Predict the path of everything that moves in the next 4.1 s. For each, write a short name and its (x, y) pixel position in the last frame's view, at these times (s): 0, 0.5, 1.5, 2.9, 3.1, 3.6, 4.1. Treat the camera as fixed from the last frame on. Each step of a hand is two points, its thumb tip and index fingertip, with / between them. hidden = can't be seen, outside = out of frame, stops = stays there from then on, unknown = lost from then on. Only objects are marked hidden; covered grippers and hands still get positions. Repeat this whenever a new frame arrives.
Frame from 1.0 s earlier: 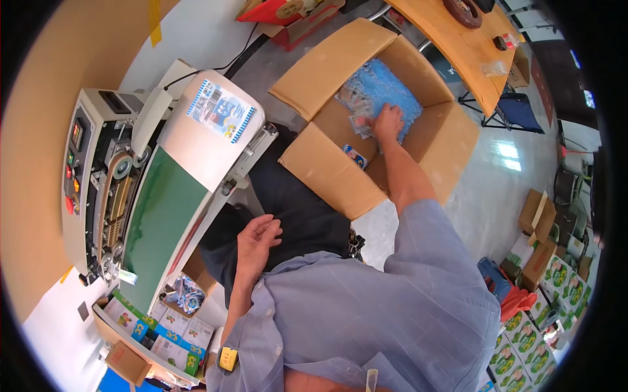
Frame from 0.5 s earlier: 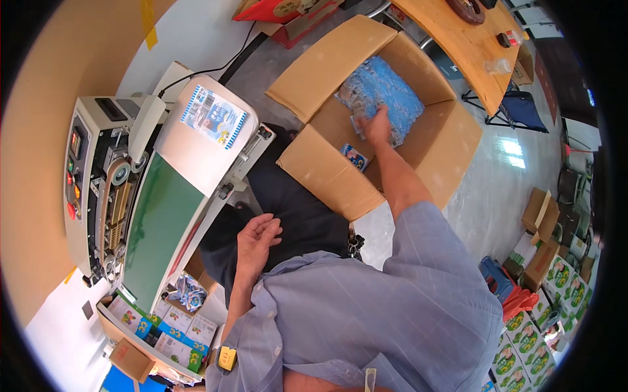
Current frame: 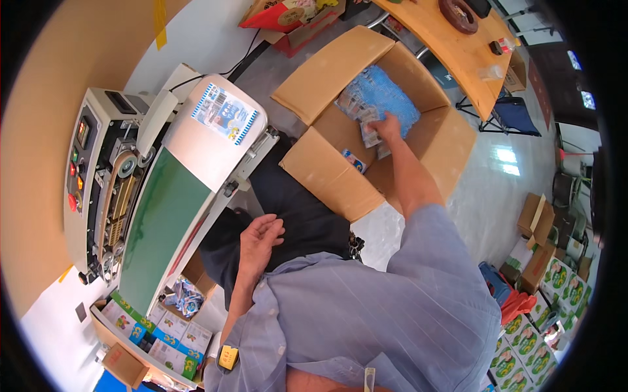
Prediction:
stack of blue-and-white packets: (371, 130) (351, 165) (171, 239) (186, 246) (186, 244) (172, 246) (162, 249)
blue-and-white striped packet: hidden hidden hidden (142, 279) (147, 266) (124, 225) (123, 222)
left hand: (277, 224)/(276, 217) (314, 223)/(275, 156) (190, 245)/(168, 230) (204, 252)/(180, 236) (203, 250)/(180, 234) (186, 253)/(165, 240) (177, 254)/(157, 243)
right hand: (368, 124)/(385, 113) (355, 168)/(346, 145) (189, 212)/(187, 211) (191, 197)/(187, 203) (189, 201)/(185, 202) (176, 148)/(180, 144) (151, 162)/(160, 156)

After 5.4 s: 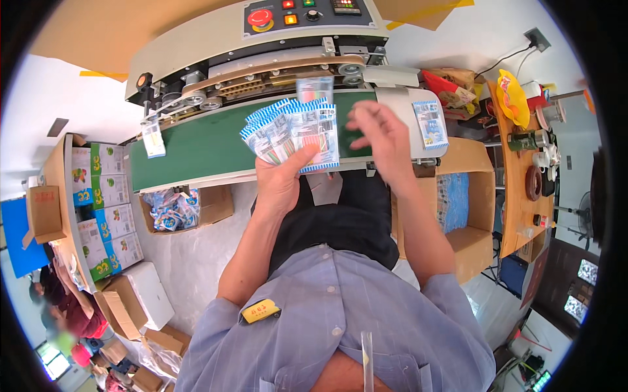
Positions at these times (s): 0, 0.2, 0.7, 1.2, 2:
stack of blue-and-white packets: (289, 133) (301, 133) (290, 130) (294, 128) (303, 126)
blue-and-white striped packet: (317, 136) (332, 138) (386, 108) (337, 97) (337, 97)
blue-and-white striped packet: hidden hidden (315, 127) (319, 127) (352, 96)
left hand: (311, 147)/(301, 125) (322, 147)/(312, 125) (306, 141)/(299, 124) (310, 139)/(303, 123) (310, 136)/(316, 122)
right hand: (356, 115)/(351, 110) (344, 146)/(344, 140) (394, 111)/(391, 113) (368, 98)/(367, 94) (360, 93)/(356, 93)

